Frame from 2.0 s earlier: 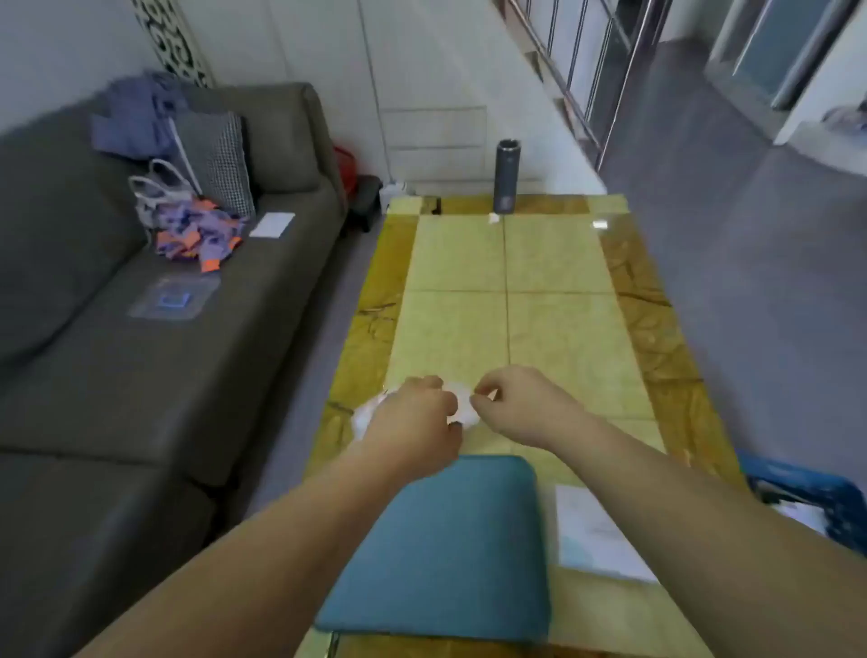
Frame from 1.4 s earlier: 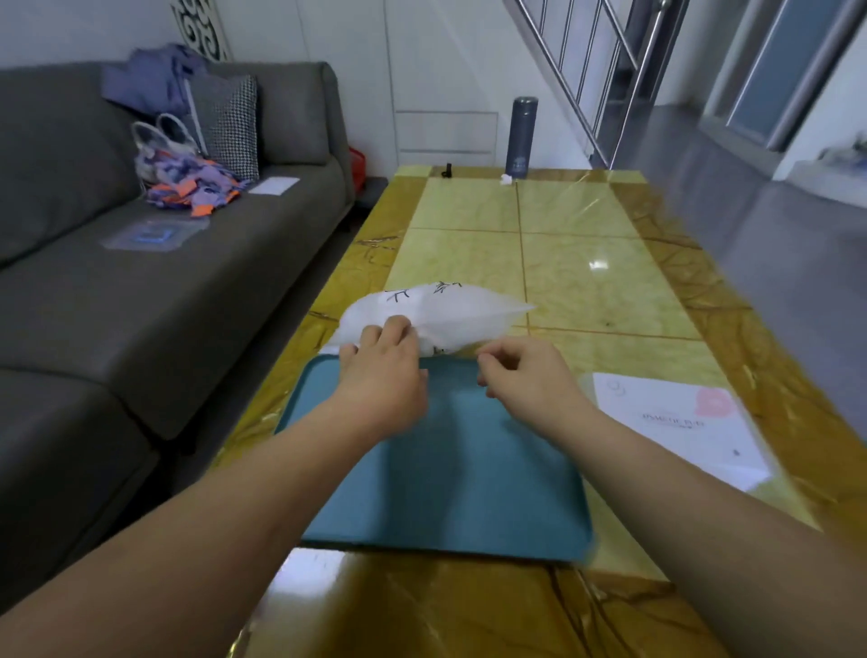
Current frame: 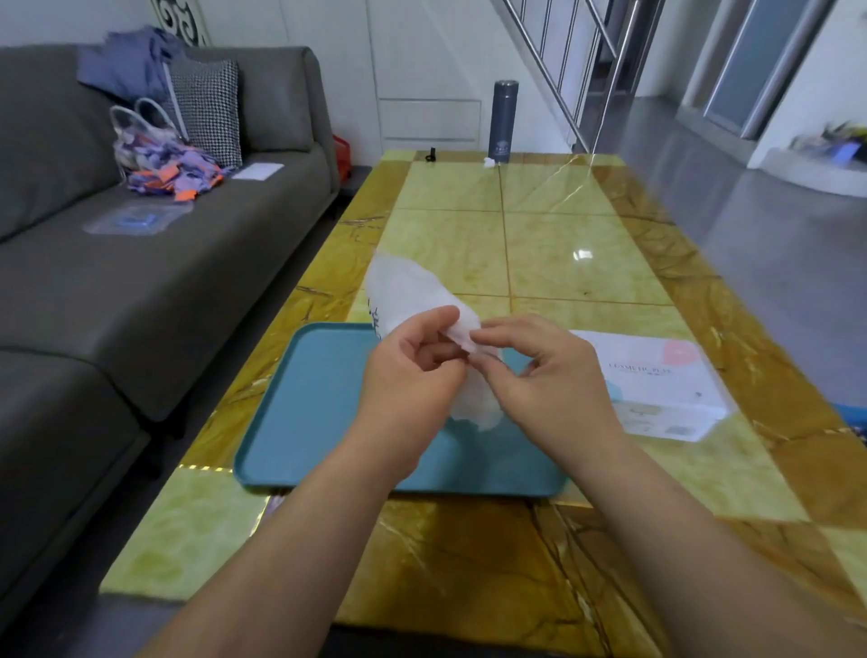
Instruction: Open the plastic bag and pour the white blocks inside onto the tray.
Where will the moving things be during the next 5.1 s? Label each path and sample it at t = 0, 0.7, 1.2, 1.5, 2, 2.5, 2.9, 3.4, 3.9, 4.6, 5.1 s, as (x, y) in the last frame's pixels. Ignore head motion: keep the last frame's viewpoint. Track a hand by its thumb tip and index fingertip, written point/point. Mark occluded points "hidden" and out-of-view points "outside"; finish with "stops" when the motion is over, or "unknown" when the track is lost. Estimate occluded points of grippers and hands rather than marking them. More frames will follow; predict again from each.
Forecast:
translucent plastic bag with black writing: (431, 326) (424, 345) (425, 358) (436, 371) (436, 368) (449, 377) (453, 383) (476, 406) (488, 372) (508, 356) (505, 364)
loose bunch of white cotton pads: hidden hidden hidden hidden hidden hidden hidden hidden hidden (425, 404) (327, 393)
left hand: (458, 363)/(457, 315) (440, 358)/(445, 355) (444, 368)/(437, 371) (357, 360)/(351, 376) (458, 407)/(463, 385) (466, 397)/(448, 400) (483, 436)/(429, 346) (464, 421)/(459, 354) (494, 388)/(495, 357) (419, 407)/(415, 335) (526, 375)/(494, 287)
right hand: (477, 353)/(472, 334) (511, 372)/(485, 358) (490, 376)/(482, 376) (525, 358)/(519, 361) (503, 372)/(495, 383) (516, 355)/(514, 365) (502, 344)/(497, 370) (468, 344)/(473, 389) (486, 327)/(484, 326) (520, 341)/(526, 299) (531, 286)/(530, 291)

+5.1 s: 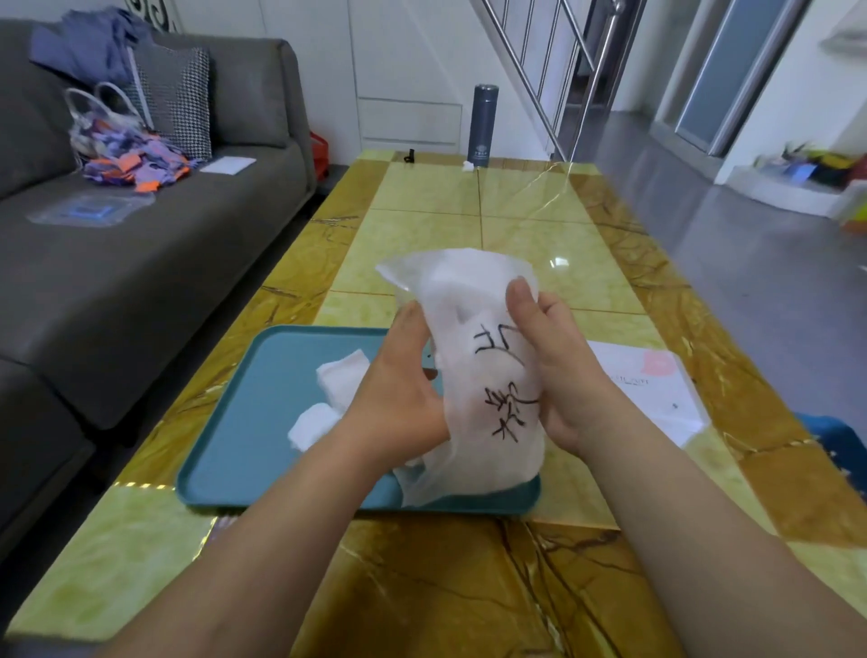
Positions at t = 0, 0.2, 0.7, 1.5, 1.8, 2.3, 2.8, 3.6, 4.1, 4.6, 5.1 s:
translucent plastic bag with black writing: (477, 373) (476, 384) (494, 394) (494, 394) (500, 369) (493, 366) (520, 317) (480, 266) (528, 274) (518, 267) (565, 255)
thick stack of white cotton pads: hidden hidden (449, 335) (268, 462) stops
left hand: (499, 385)/(466, 292) (501, 374)/(453, 277) (476, 360)/(458, 308) (439, 413)/(437, 371) (481, 432)/(483, 387) (479, 411)/(475, 411) (529, 418)/(530, 363) (498, 364)/(492, 356) (503, 383)/(507, 343) (521, 355)/(531, 349) (542, 422)/(529, 369)
right hand: (505, 291)/(505, 297) (493, 304)/(517, 273) (543, 288)/(510, 298) (483, 337)/(481, 350) (521, 300)/(491, 337) (493, 332)/(493, 373) (542, 307)/(523, 333) (530, 312)/(523, 324) (572, 290)/(548, 304) (581, 301)/(547, 323) (607, 277)/(569, 283)

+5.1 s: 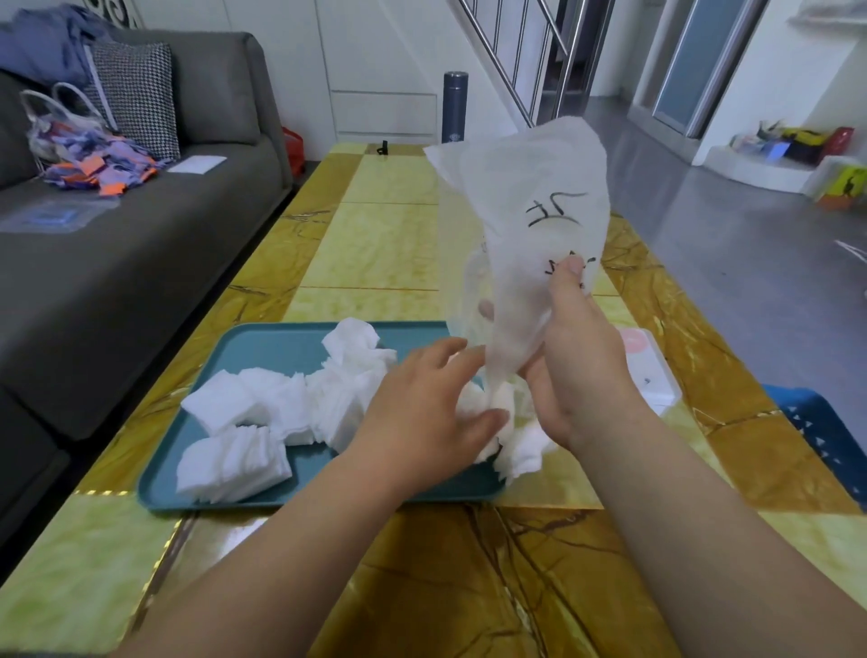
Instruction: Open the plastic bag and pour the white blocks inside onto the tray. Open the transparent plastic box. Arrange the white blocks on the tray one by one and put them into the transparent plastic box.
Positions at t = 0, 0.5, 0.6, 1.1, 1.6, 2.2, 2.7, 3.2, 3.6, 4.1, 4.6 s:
translucent plastic bag with black writing: (526, 237) (495, 256) (506, 249) (400, 257) (391, 276) stops
transparent plastic box with hinged lid: (639, 374) (639, 374) (639, 374) (639, 374) (639, 374) (603, 370) (585, 365) (574, 358) stops
stack of white cotton pads: (526, 445) (526, 445) (526, 445) (526, 445) (526, 445) (526, 445) (526, 445) (552, 503) (577, 436) (548, 372) (485, 393)
left hand: (504, 406)/(493, 355) (462, 348)/(464, 359) (439, 320)/(446, 335) (365, 279)/(376, 298) (534, 361)/(534, 344) (592, 398)/(578, 355) (502, 285)/(514, 255) (506, 418)/(542, 397) (506, 428)/(535, 427) (477, 376)/(483, 348) (470, 393)/(463, 368)
right hand: (560, 257)/(527, 266) (502, 268)/(484, 286) (487, 285)/(490, 289) (437, 317)/(431, 300) (562, 348)/(573, 323) (628, 354)/(649, 329) (558, 432)/(568, 431) (537, 497)/(570, 483) (563, 429)/(557, 417) (550, 376)/(545, 361) (498, 388)/(476, 372)

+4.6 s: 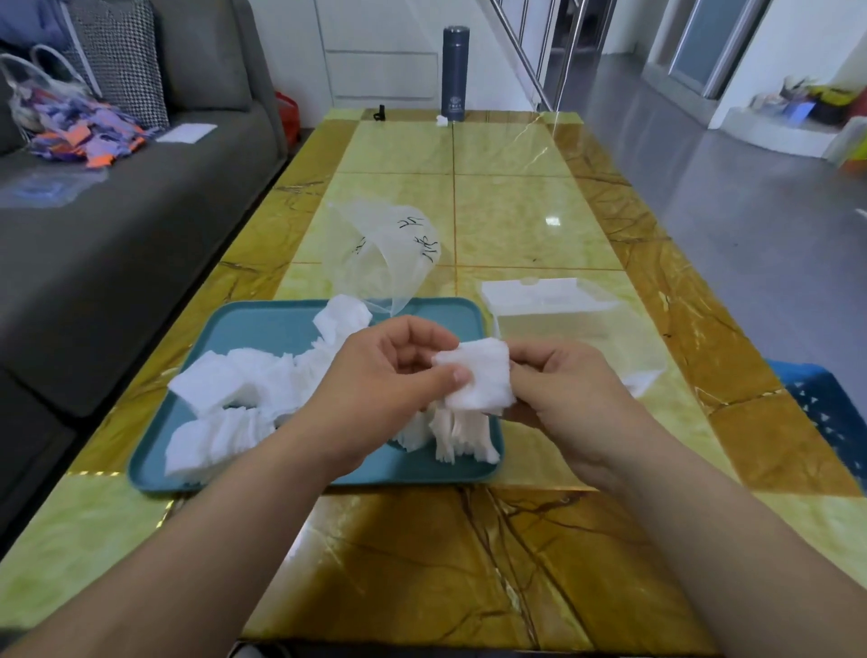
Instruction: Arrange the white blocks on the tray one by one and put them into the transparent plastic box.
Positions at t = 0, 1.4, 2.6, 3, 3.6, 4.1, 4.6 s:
stack of white cotton pads: (477, 376) (484, 357) (468, 356) (481, 362) (488, 355) (482, 357) (489, 350)
left hand: (461, 376)/(454, 349) (448, 351)/(462, 352) (451, 355)/(443, 312) (464, 367)/(460, 344) (473, 362)/(481, 360) (521, 387)/(486, 320) (480, 350)/(480, 363)
right hand: (491, 370)/(468, 353) (506, 348)/(482, 339) (492, 354)/(474, 340) (495, 370)/(483, 340) (480, 371)/(486, 300) (492, 361)/(487, 349) (521, 335)/(512, 323)

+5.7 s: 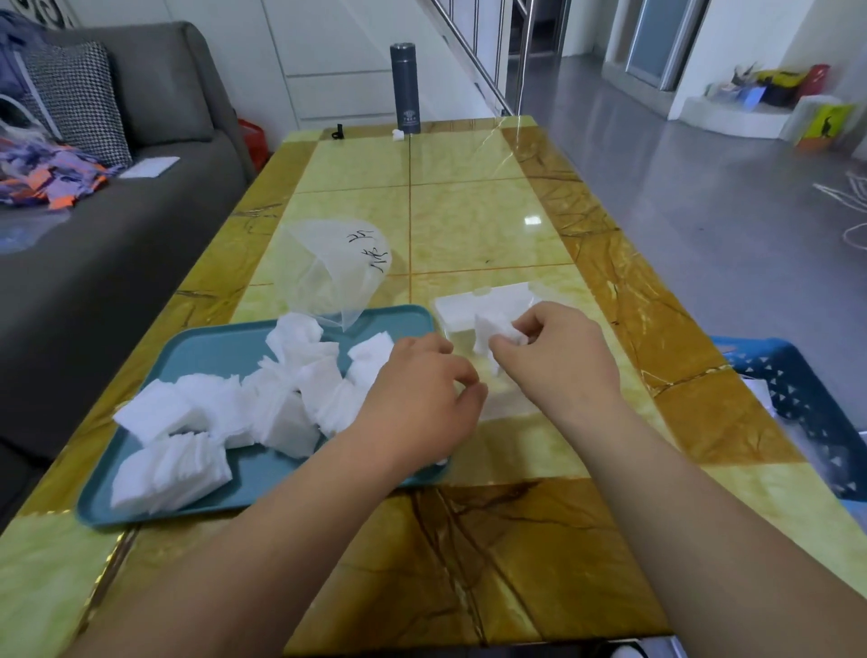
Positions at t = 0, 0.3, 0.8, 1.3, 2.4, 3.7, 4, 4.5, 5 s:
stack of white cotton pads: (499, 336) (472, 344) (460, 355) stops
stack of white cotton pads: hidden hidden (412, 424) (392, 429) (388, 397) (429, 391) (425, 395) (392, 396) (388, 395)
left hand: (482, 379)/(479, 375) (461, 388)/(470, 365) (420, 386)/(428, 372) (374, 421)/(360, 422) (384, 387)/(372, 345) (399, 437)/(394, 391) (351, 402)/(362, 364) (367, 397)/(372, 371) (370, 397)/(369, 383)
right hand: (506, 339)/(516, 344) (470, 362)/(479, 353) (477, 367)/(471, 372) (406, 447)/(434, 437) (439, 399)/(399, 377) (448, 378)/(427, 362) (443, 382)/(421, 370) (415, 394)/(405, 367) (417, 396)/(395, 367)

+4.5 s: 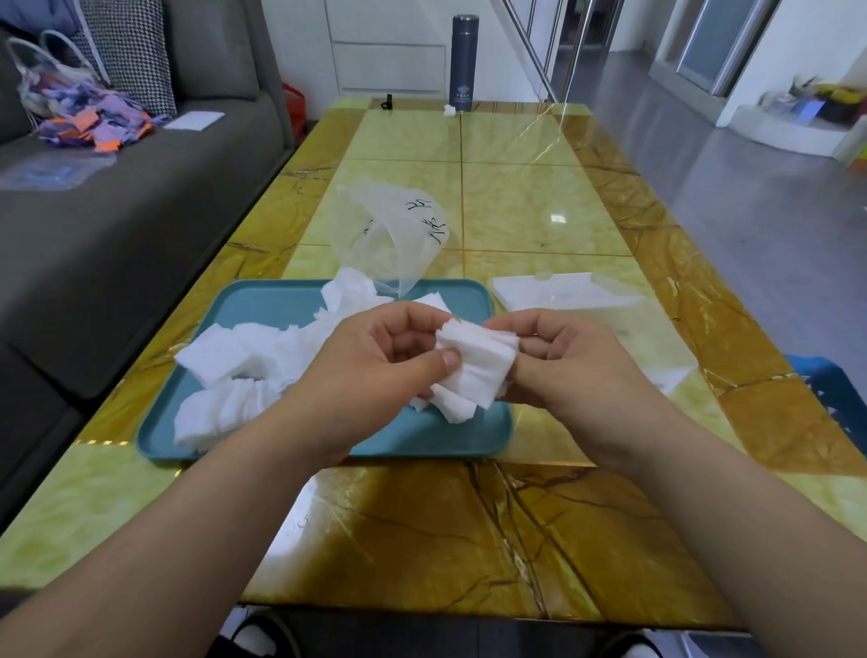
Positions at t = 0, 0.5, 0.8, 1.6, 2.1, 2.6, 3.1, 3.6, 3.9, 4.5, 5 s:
stack of white cotton pads: (475, 361) (470, 360) (473, 361) (476, 353) (591, 316) (547, 341) stops
left hand: (446, 360)/(453, 335) (447, 361)/(449, 346) (456, 372)/(463, 340) (464, 360)/(470, 349) (531, 330)/(517, 298) (550, 352)/(528, 314) (461, 323)/(472, 304) (447, 401)/(426, 409) (456, 396)/(414, 422) (443, 417)/(433, 394) (444, 401)/(437, 397)
right hand: (493, 363)/(483, 335) (496, 364)/(474, 334) (496, 376)/(471, 340) (491, 365)/(479, 342) (604, 312)/(620, 336) (565, 319)/(578, 344) (582, 344)/(568, 322) (467, 388)/(463, 348) (457, 390)/(457, 347) (457, 400)/(447, 380) (450, 396)/(449, 388)

